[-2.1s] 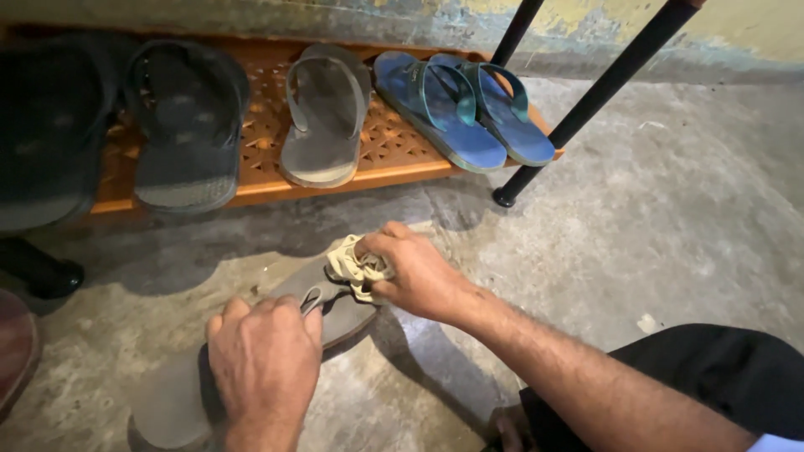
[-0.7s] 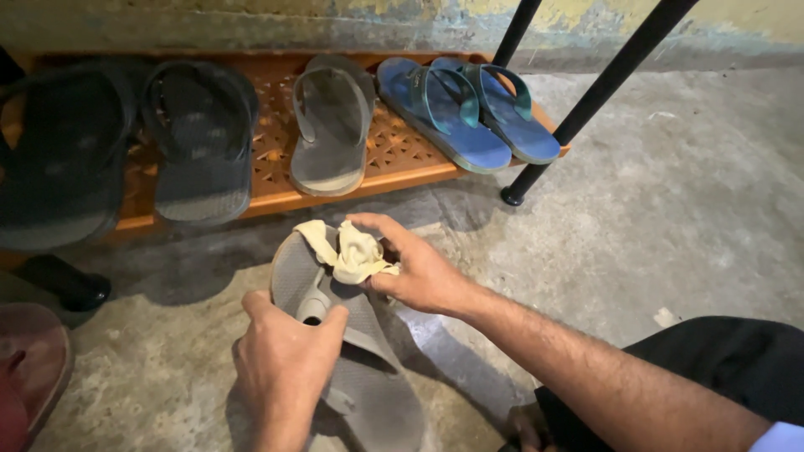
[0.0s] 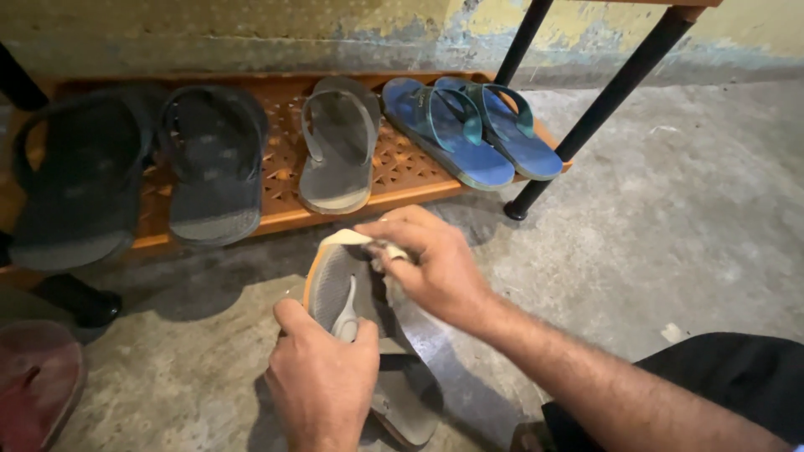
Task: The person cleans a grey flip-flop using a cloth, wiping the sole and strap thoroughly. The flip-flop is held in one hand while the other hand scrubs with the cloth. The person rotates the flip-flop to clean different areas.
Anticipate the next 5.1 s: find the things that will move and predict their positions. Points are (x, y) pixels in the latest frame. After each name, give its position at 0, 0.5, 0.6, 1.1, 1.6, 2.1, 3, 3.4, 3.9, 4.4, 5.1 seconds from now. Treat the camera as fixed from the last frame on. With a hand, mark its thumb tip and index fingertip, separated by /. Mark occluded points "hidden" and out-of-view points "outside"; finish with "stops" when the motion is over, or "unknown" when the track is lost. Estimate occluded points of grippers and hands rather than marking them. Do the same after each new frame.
grey flip-flop with orange sole: (362, 324) (347, 306) (344, 317) (337, 309) (345, 309) (351, 325) (332, 297) (330, 301) (334, 263) (332, 295) (303, 307)
pale yellow cloth: (374, 246) (380, 256) (355, 270) (353, 284) (368, 263) (351, 281) (369, 300) (372, 294) (314, 320) (367, 298) (396, 315)
left hand: (363, 318)/(300, 319) (347, 314)/(283, 321) (356, 321)/(292, 321) (346, 307)/(282, 323) (349, 313)/(286, 320) (367, 318)/(307, 320) (335, 308)/(271, 314) (335, 304)/(266, 309) (366, 305)/(309, 301) (341, 303)/(272, 314) (269, 292)/(243, 318)
right hand: (379, 259)/(363, 225) (395, 257)/(374, 237) (379, 294)/(355, 262) (373, 299)/(347, 250) (374, 270)/(367, 242) (368, 292)/(344, 268) (383, 315)/(355, 298) (380, 318)/(360, 297) (333, 350)/(310, 331) (386, 307)/(357, 287) (401, 313)/(403, 298)

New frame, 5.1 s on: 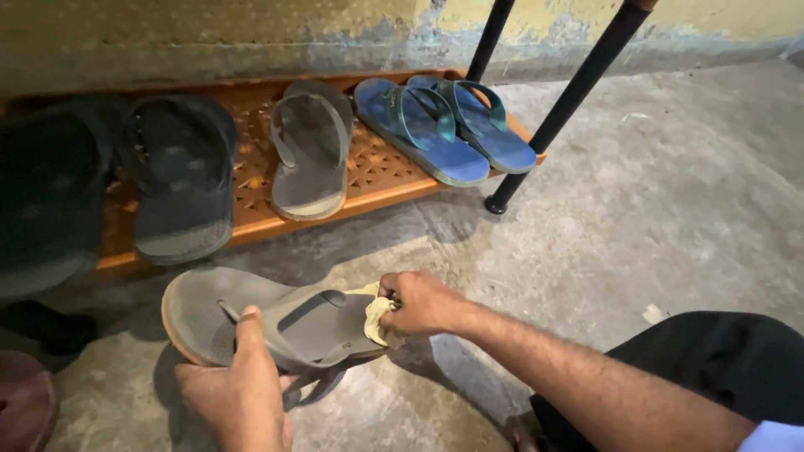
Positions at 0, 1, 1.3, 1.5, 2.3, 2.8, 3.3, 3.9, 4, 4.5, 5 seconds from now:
grey flip-flop with orange sole: (283, 320) (286, 307) (288, 310) (284, 306) (318, 301) (312, 304) (303, 318) (310, 327) (304, 320) (314, 288) (309, 304)
pale yellow cloth: (381, 320) (351, 316) (382, 312) (336, 305) (346, 330) (373, 304) (366, 308) (359, 298) (358, 280) (330, 333) (358, 295)
left hand: (245, 307)/(221, 335) (248, 314)/(228, 322) (249, 314)/(234, 325) (255, 313)/(235, 324) (303, 329)/(287, 312) (296, 327)/(279, 314) (282, 321)/(278, 317) (234, 309)/(260, 328) (246, 320)/(269, 330) (281, 340)/(289, 341) (283, 341)/(280, 344)
right hand: (385, 319)/(386, 303) (368, 340)/(348, 325) (396, 331)/(377, 317) (348, 322)/(325, 303) (375, 324)/(352, 329) (385, 296)/(360, 284) (378, 335)/(336, 299) (382, 302)/(364, 292) (383, 278)/(368, 265) (343, 348)/(319, 319) (367, 309)/(353, 297)

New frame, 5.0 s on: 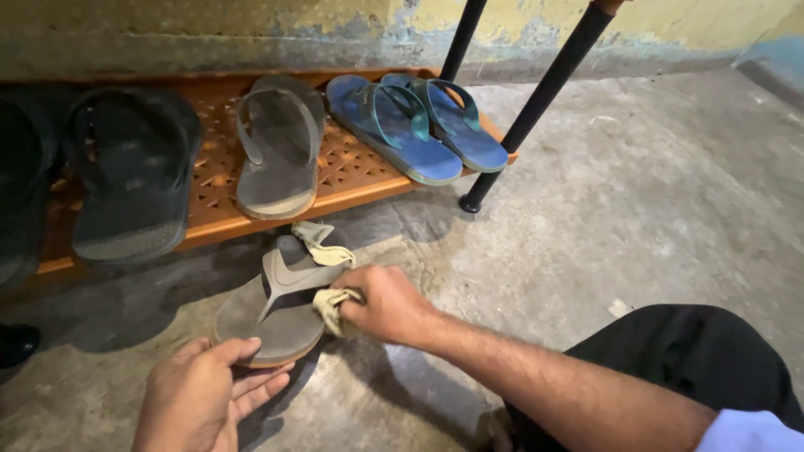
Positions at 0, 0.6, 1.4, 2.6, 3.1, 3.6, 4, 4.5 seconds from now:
grey flip-flop with orange sole: (280, 301) (290, 310) (290, 314) (293, 313) (295, 314) (304, 311) (344, 273) (292, 334)
pale yellow cloth: (332, 291) (354, 274) (343, 228) (341, 276) (358, 242) (338, 253) (258, 320) (280, 269)
left hand: (252, 340)/(250, 345) (240, 351)/(231, 331) (243, 346)/(233, 326) (240, 353)/(223, 322) (244, 350)/(227, 318) (272, 339)/(260, 301) (277, 346)/(262, 318) (258, 322)/(268, 320)
right hand: (342, 305)/(327, 293) (351, 276)/(352, 251) (345, 240)/(334, 218) (343, 296)/(344, 266) (363, 244)/(359, 219) (344, 270)/(339, 247) (300, 343)/(277, 320) (309, 294)/(295, 263)

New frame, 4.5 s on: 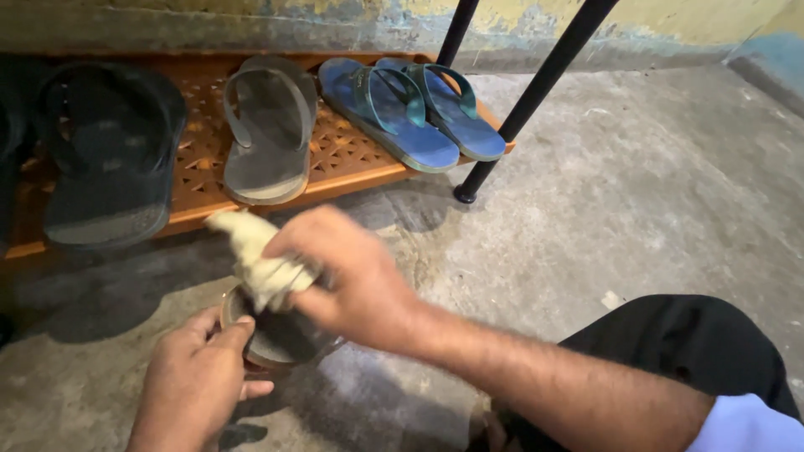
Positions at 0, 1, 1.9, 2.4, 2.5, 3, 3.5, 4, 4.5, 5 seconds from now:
grey flip-flop with orange sole: (276, 329) (284, 307) (288, 311) (278, 322) (279, 323) (269, 328) (252, 337) (267, 329) (262, 325) (235, 325)
pale yellow cloth: (264, 261) (354, 322) (307, 328) (360, 270) (351, 276) (355, 274) (329, 291) (324, 289) (333, 281) (344, 255)
left hand: (241, 316)/(252, 314) (203, 334)/(209, 327) (219, 333)/(221, 318) (195, 343)/(189, 329) (197, 343)/(182, 332) (176, 342)/(159, 323) (165, 356)/(159, 338) (220, 346)/(220, 353) (224, 312)/(249, 320) (219, 322)/(220, 342)
right hand: (295, 288)/(281, 255) (373, 313)/(347, 304) (331, 313)/(324, 319) (383, 256)/(380, 238) (366, 268)/(358, 249) (377, 257)/(369, 244) (364, 301)/(347, 283) (329, 325)/(316, 290) (331, 325)/(338, 309) (353, 262)/(345, 225)

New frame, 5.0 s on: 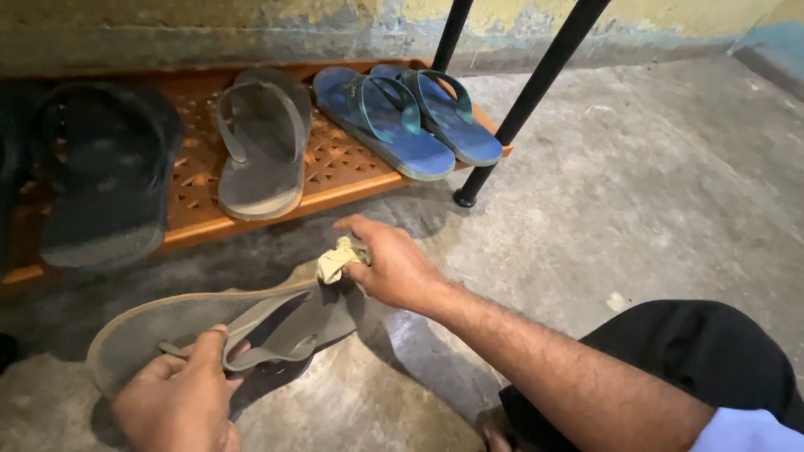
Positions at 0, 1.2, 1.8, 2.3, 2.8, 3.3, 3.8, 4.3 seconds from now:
grey flip-flop with orange sole: (232, 333) (207, 330) (227, 304) (185, 307) (209, 297) (144, 294) (204, 292) (272, 332)
pale yellow cloth: (339, 260) (216, 298) (356, 283) (216, 289) (333, 271) (326, 242) (328, 237) (383, 295)
left hand: (216, 330)/(218, 350) (300, 306)/(267, 301) (245, 316)/(230, 328) (269, 308)/(231, 305) (237, 306)/(222, 319) (221, 305)/(211, 300) (257, 312)/(259, 295) (276, 344)/(264, 349)
right hand: (349, 267)/(340, 230) (269, 282)/(210, 272) (360, 285)/(349, 271) (265, 288)/(215, 248) (345, 276)/(329, 258) (340, 247)/(320, 212) (327, 256)/(304, 194) (380, 290)/(369, 262)

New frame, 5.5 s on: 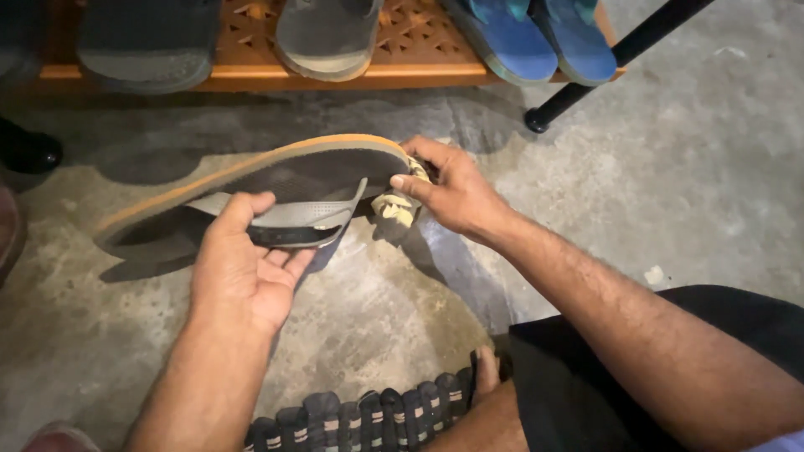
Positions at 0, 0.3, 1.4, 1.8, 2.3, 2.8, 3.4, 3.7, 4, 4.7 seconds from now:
grey flip-flop with orange sole: (264, 195) (272, 190) (250, 173) (226, 177) (246, 179) (244, 174) (256, 163) (273, 173) (254, 165) (229, 143)
pale yellow cloth: (401, 202) (401, 190) (400, 90) (383, 125) (414, 138) (328, 148) (359, 149) (388, 188) (357, 162) (333, 127)
left hand: (266, 192)/(277, 189) (285, 193)/(287, 187) (294, 177)/(257, 159) (288, 180)/(260, 163) (296, 175)/(264, 161) (307, 178)/(266, 157) (312, 176)/(276, 152) (307, 183)/(264, 164) (313, 191)/(276, 178) (288, 166)/(255, 168)
right hand: (397, 181)/(394, 170) (402, 170)/(398, 155) (411, 134)/(397, 83) (410, 147)/(394, 105) (417, 144)/(406, 104) (374, 178)/(345, 123) (383, 160)/(364, 118) (399, 175)/(386, 153) (376, 175)/(361, 142) (332, 117)/(329, 70)

